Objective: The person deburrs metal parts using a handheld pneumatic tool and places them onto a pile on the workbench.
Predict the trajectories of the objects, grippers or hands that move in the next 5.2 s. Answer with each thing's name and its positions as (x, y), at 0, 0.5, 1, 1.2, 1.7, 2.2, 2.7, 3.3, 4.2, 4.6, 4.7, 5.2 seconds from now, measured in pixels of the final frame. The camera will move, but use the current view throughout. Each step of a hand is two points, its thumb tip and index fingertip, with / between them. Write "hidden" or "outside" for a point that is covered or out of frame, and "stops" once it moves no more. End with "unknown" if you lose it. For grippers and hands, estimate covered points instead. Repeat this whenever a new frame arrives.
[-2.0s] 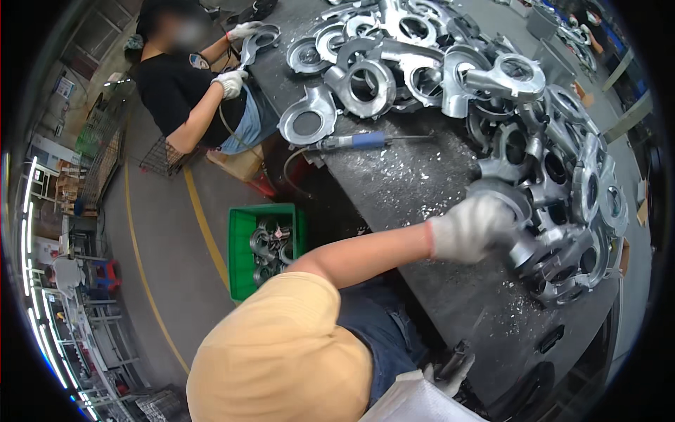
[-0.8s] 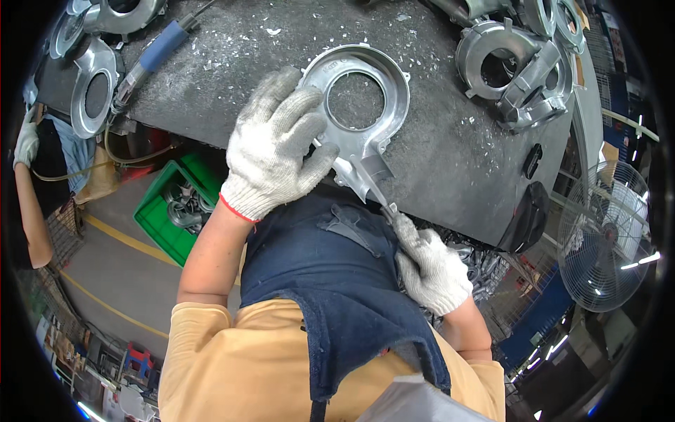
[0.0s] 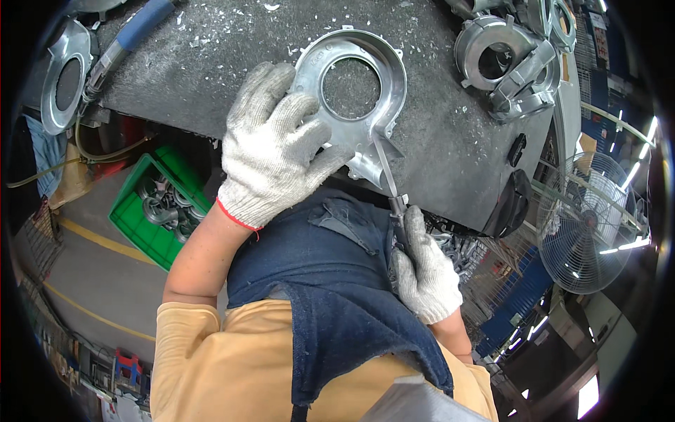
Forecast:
silver ring-shaped metal housing: (353, 126) (355, 126) (356, 128) (355, 129) (355, 127) (355, 130) (361, 135) stops
dark pneumatic file tool: (399, 209) (403, 215) (407, 213) (400, 210) (390, 198) (389, 202) (369, 194) (372, 191) (371, 157) (395, 130) (389, 135) (409, 143)
left hand: (335, 151)/(314, 135) (336, 154)/(317, 136) (334, 147)/(319, 136) (334, 148)/(318, 136) (334, 154)/(320, 140) (334, 155)/(321, 142) (330, 158)/(315, 67) (329, 148)/(315, 72) stops
right hand: (397, 257)/(411, 208) (402, 258)/(417, 210) (406, 261)/(403, 230) (401, 257)/(399, 223) (388, 253)/(389, 208) (385, 258)/(393, 207) (386, 245)/(378, 204) (388, 238)/(380, 195) (387, 205)/(383, 157) (404, 183)/(404, 144) (403, 182)/(403, 143) (421, 190)/(421, 151)

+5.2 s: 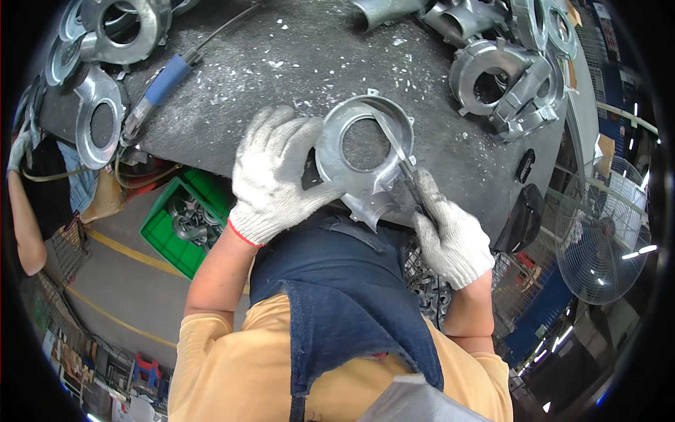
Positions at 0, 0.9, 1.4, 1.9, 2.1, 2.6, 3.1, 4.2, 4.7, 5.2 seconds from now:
silver ring-shaped metal housing: (364, 176) (365, 177) (384, 184) (385, 185) (385, 184) (377, 177) (389, 166) (380, 176) (394, 179) (401, 180)
dark pneumatic file tool: (409, 174) (414, 180) (419, 202) (421, 197) (418, 198) (421, 186) (406, 224) (419, 217) (382, 250) (414, 213)
right hand: (420, 217)/(420, 180) (424, 221)/(428, 178) (421, 246)/(433, 198) (420, 239)/(430, 193) (420, 242)/(426, 194) (415, 234)/(440, 185) (393, 238)/(409, 217) (409, 230)/(421, 215) (383, 272)/(375, 255) (406, 222)/(428, 201)

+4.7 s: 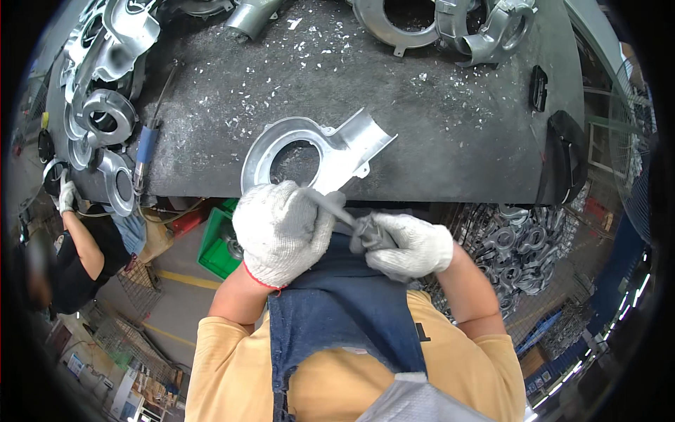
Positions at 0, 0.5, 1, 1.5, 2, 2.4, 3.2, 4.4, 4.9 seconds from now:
silver ring-shaped metal housing: (325, 156) (340, 154) (331, 158) (329, 155) (335, 155) (329, 159) (342, 165) (342, 182) (342, 167)
dark pneumatic file tool: (367, 233) (401, 184) (399, 200) (374, 210) (402, 192) (399, 203) (373, 214) (418, 240) (400, 210)
left hand: (332, 199)/(311, 215) (359, 192)/(346, 201) (337, 199)/(326, 209) (340, 200)/(324, 211) (349, 195)/(332, 210) (346, 200)/(318, 216) (327, 242)/(291, 218) (318, 243)/(309, 197) (326, 227)/(295, 181)
right hand: (370, 256)/(363, 239) (398, 196)/(411, 166) (391, 225)/(383, 213) (368, 216)/(370, 200) (395, 187)/(406, 175) (388, 229)/(377, 219) (364, 216)/(370, 198) (436, 252)/(421, 243) (393, 211)/(397, 197)

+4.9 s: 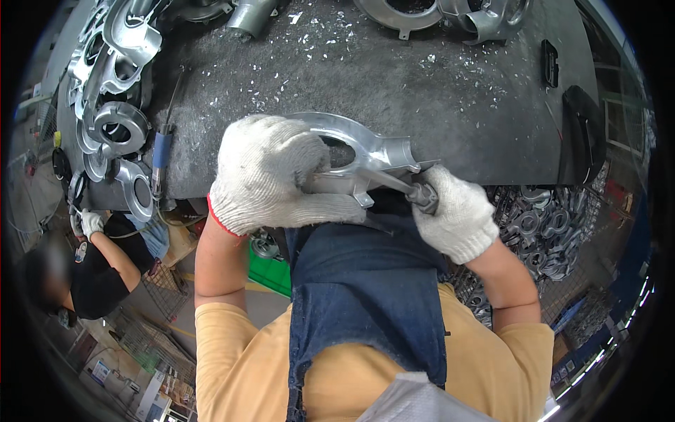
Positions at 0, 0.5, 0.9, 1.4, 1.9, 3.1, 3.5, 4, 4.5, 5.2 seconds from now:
silver ring-shaped metal housing: (359, 154) (358, 160) (358, 120) (349, 116) (346, 125) (345, 127) (351, 120) (354, 127) (327, 149) (348, 158)
dark pneumatic file tool: (421, 196) (396, 227) (416, 203) (406, 208) (417, 206) (410, 224) (407, 214) (432, 210) (403, 219) (442, 226)
left hand: (346, 216)/(311, 171) (355, 222)/(311, 205) (344, 202)/(343, 175) (352, 210)/(349, 191) (380, 206)/(373, 199) (388, 225)/(356, 207) (399, 232)/(374, 197) (324, 212)/(324, 197) (334, 241)/(319, 210) (345, 229)/(341, 205)
right hand: (414, 198)/(417, 184) (388, 256)/(380, 249) (398, 230)/(393, 222) (392, 218)/(391, 209) (405, 200)/(410, 181) (399, 243)/(388, 230) (392, 234)/(387, 220) (407, 227)/(405, 215) (392, 221)/(394, 207) (455, 238)/(448, 230)

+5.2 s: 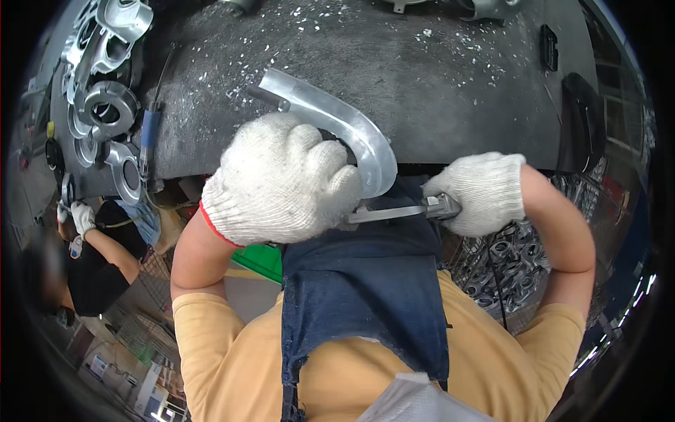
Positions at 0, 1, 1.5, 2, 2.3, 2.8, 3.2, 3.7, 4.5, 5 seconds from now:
silver ring-shaped metal housing: (340, 129) (344, 118) (335, 108) (293, 102) (303, 117) (298, 119) (302, 121) (305, 131) (311, 141) (322, 131)
dark pneumatic file tool: (439, 207) (405, 190) (386, 207) (406, 177) (397, 184) (411, 167) (409, 191) (410, 186) (433, 207) (435, 218)
left hand: (335, 205)/(331, 178) (349, 208)/(313, 153) (356, 200)/(328, 186) (320, 168)/(324, 145) (352, 187)/(356, 167) (380, 163)/(353, 171) (390, 194)/(367, 163) (291, 186)/(292, 150) (285, 193)/(293, 158) (293, 186)/(300, 155)
right hand: (453, 219)/(445, 211) (404, 190)/(411, 174) (373, 227)/(370, 214) (385, 198)/(386, 186) (382, 190)/(387, 176) (402, 162)/(407, 150) (389, 213)/(384, 202) (390, 198)/(391, 186) (436, 224)/(422, 215) (458, 223)/(445, 219)

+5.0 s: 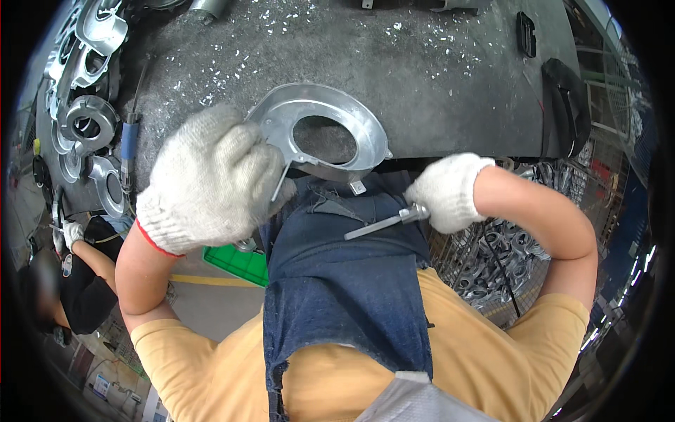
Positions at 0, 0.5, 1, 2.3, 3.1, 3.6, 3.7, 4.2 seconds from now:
silver ring-shaped metal housing: (289, 135) (288, 129) (281, 134) (331, 160) (327, 164) (324, 161) (323, 162) (329, 157)
dark pneumatic file tool: (416, 213) (407, 170) (390, 174) (394, 187) (386, 202) (393, 208) (385, 206) (390, 187)
left hand: (265, 193)/(268, 161) (262, 180)/(264, 150) (254, 186)/(257, 156) (354, 201)/(338, 197) (339, 210)/(332, 197) (336, 205)/(326, 186) (333, 205)/(325, 186) (349, 202)/(338, 183)
right hand: (440, 215)/(426, 213) (399, 170)/(399, 158) (376, 172)/(382, 162) (375, 189)/(387, 173) (365, 232)/(362, 219) (371, 239)/(366, 225) (366, 238)/(362, 227) (378, 181)/(385, 164)

